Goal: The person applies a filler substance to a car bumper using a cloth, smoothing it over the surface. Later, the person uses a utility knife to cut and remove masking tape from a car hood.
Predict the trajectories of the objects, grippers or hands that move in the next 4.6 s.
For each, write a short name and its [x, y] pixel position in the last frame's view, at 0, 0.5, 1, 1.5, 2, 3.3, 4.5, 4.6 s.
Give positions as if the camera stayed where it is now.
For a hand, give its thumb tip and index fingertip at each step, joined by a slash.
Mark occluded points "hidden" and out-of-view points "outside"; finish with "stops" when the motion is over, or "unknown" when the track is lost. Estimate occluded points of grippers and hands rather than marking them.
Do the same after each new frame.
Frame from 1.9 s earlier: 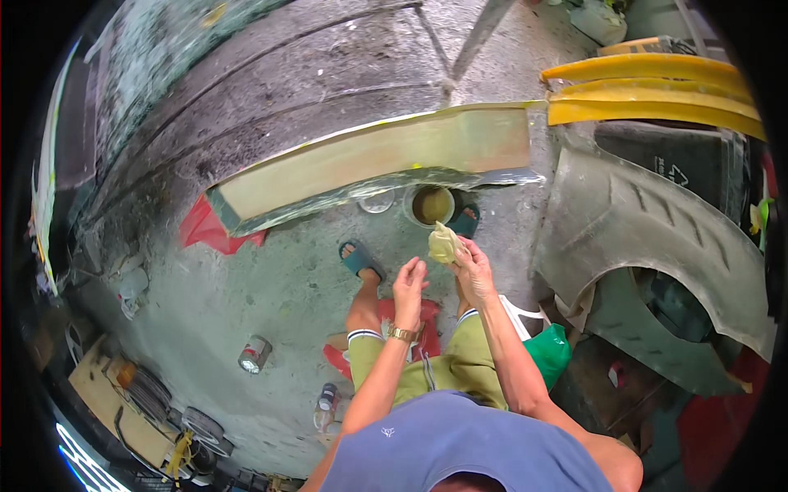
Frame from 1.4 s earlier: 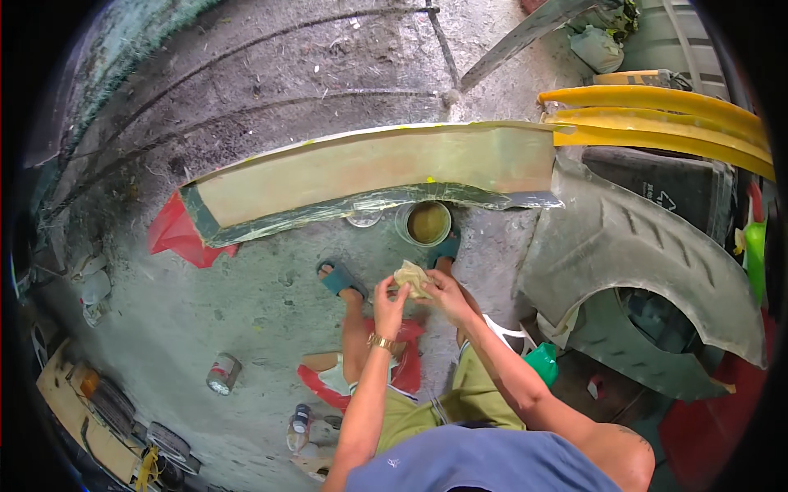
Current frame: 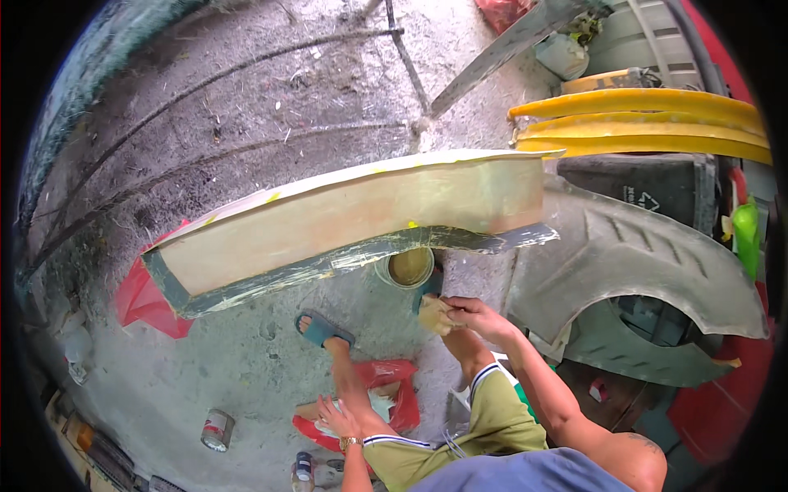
crumpled yellowish cloth: [435, 315] [367, 244] [396, 231] [339, 248] [279, 270] [160, 253] [217, 252] [319, 223]
left hand: [340, 402]/[329, 397] [270, 320]/[279, 304] [263, 294]/[271, 290] [218, 322]/[228, 305] [205, 327]/[228, 303] [207, 295]/[212, 299] stops
right hand: [449, 314]/[438, 301] [377, 256]/[363, 243] [399, 248]/[392, 239] [348, 269]/[331, 262] [287, 284]/[270, 276] [186, 267]/[166, 260] [238, 265]/[215, 260] [330, 243]/[310, 227]

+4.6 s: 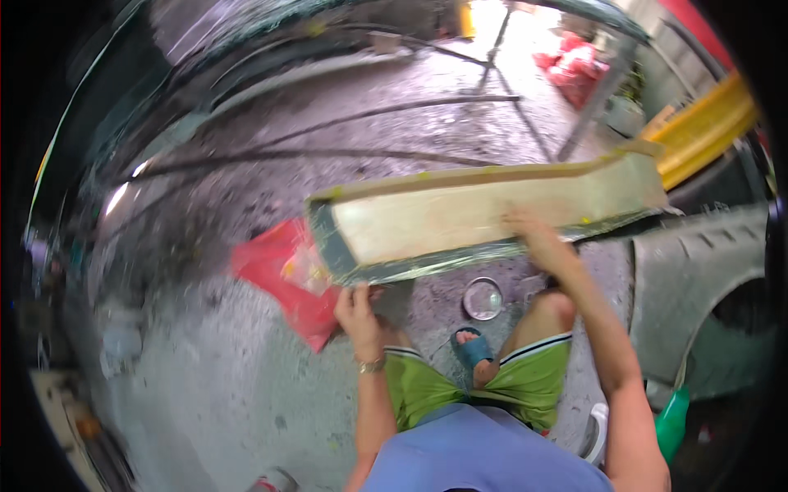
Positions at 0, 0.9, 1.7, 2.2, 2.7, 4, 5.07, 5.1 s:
crumpled yellowish cloth: [512, 218] [472, 208] [581, 210] [602, 201] [527, 184] [582, 181] [449, 210] [489, 205]
right hand: [522, 238]/[502, 224] [485, 231]/[465, 213] [577, 233]/[572, 223] [597, 217]/[597, 213] [538, 200]/[530, 191] [575, 191]/[575, 184] [463, 221]/[452, 208] [488, 214]/[478, 203]

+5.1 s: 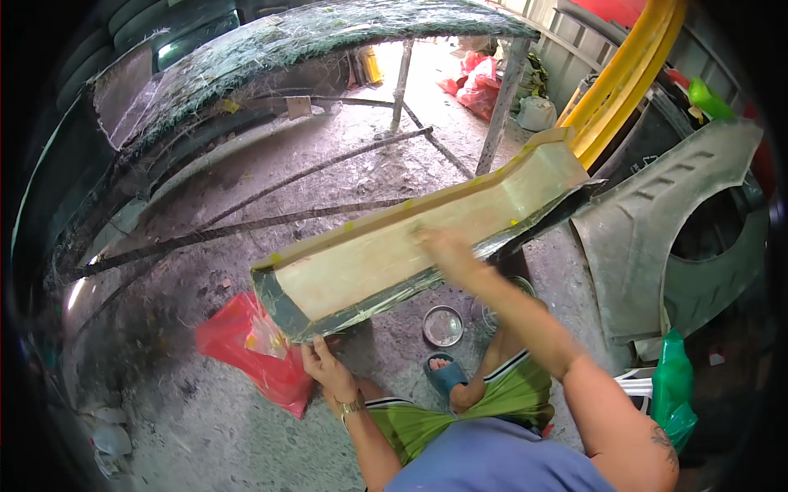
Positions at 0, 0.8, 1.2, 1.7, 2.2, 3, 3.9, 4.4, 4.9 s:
crumpled yellowish cloth: [424, 236] [439, 212] [467, 203] [316, 252] [412, 253] [372, 233] [276, 300] [336, 278] [309, 313]
left hand: [314, 337]/[324, 336] [327, 330]/[335, 326] [320, 336]/[325, 329] [324, 333]/[329, 327] stops
right hand: [425, 245]/[413, 238] [433, 225]/[432, 207] [469, 217]/[461, 210] [333, 269]/[315, 256] [446, 246]/[427, 232] [383, 242]/[379, 230] [290, 307]/[279, 301] [350, 269]/[340, 264] [332, 321]/[319, 319]

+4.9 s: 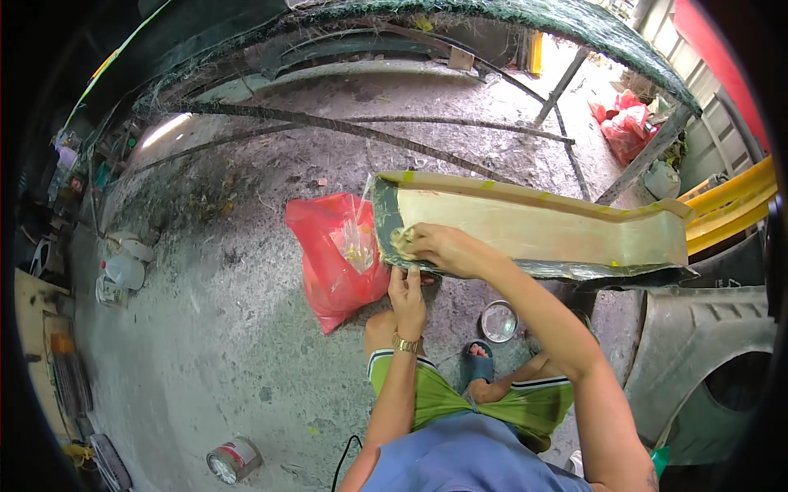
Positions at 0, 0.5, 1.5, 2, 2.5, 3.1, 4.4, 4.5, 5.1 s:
crumpled yellowish cloth: [403, 242] [390, 223] [428, 222] [574, 247] [500, 232] [669, 214] [623, 230] [623, 234] [642, 249]
left hand: [412, 265]/[418, 261] [415, 266]/[418, 260] [396, 267]/[405, 267] [400, 266]/[407, 266] [389, 265]/[394, 263] [389, 266]/[395, 265] [399, 268]/[406, 268] stops
right hand: [421, 259]/[409, 253] [408, 245]/[400, 237] [434, 243]/[429, 235] [570, 253]/[570, 254] [501, 254]/[498, 251] [667, 231]/[667, 227] [623, 242]/[622, 227] [624, 245]/[622, 229] [642, 256]/[640, 256]

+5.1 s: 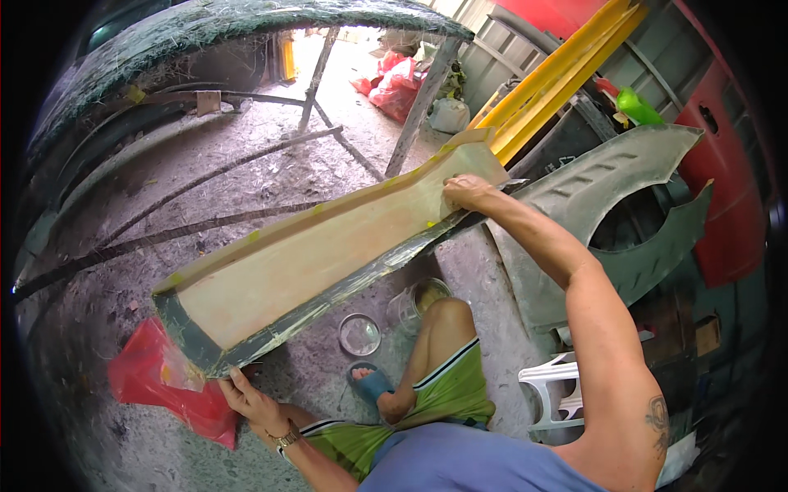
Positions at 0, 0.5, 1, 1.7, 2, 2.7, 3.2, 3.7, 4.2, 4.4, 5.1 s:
crumpled yellowish cloth: [451, 191] [505, 146] [458, 186] [441, 301] [432, 303] [421, 313] [466, 317] [443, 193] [386, 191] [418, 169] [326, 216]
left hand: [228, 373]/[232, 362] [224, 371]/[226, 361] [226, 382]/[218, 372] [212, 387]/[216, 380] [207, 386]/[215, 381] [206, 389]/[213, 384] [225, 411]/[241, 423] [419, 113]/[403, 150] [410, 131]/[399, 177] [418, 124]/[406, 170] [355, 160]/[336, 205]
right hand: [454, 197]/[452, 197] [508, 150]/[503, 144] [466, 194]/[452, 172] [450, 300]/[445, 293] [437, 303]/[432, 299] [420, 315]/[416, 311] [476, 320]/[470, 315] [441, 193]/[445, 189] [376, 196]/[393, 189] [408, 169]/[426, 168] [327, 224]/[338, 215]

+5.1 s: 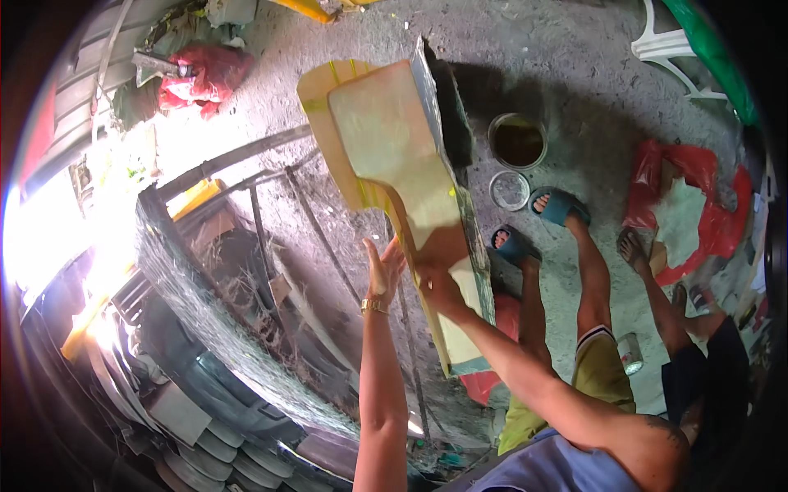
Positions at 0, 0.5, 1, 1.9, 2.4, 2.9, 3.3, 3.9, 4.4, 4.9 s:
crumpled yellowish cloth: [420, 273] [424, 276] [414, 251] [438, 328] [443, 340] [442, 333] [448, 321] [458, 373] [471, 352] [456, 219]
left hand: [365, 241]/[400, 233] [380, 273]/[413, 257] [395, 309]/[427, 291] [397, 334]/[428, 306] [408, 356]/[438, 336] [414, 363]/[442, 346] [417, 367]/[445, 350] [417, 365]/[444, 347] [463, 407]/[469, 396] [536, 420]/[542, 413]
right hand: [427, 274]/[417, 255] [430, 300]/[421, 280] [426, 273]/[415, 250] [449, 341]/[436, 324] [448, 364]/[441, 346] [448, 349]/[440, 334] [463, 339]/[447, 324] [469, 378]/[459, 370] [475, 359]/[466, 354] [477, 235]/[458, 228]

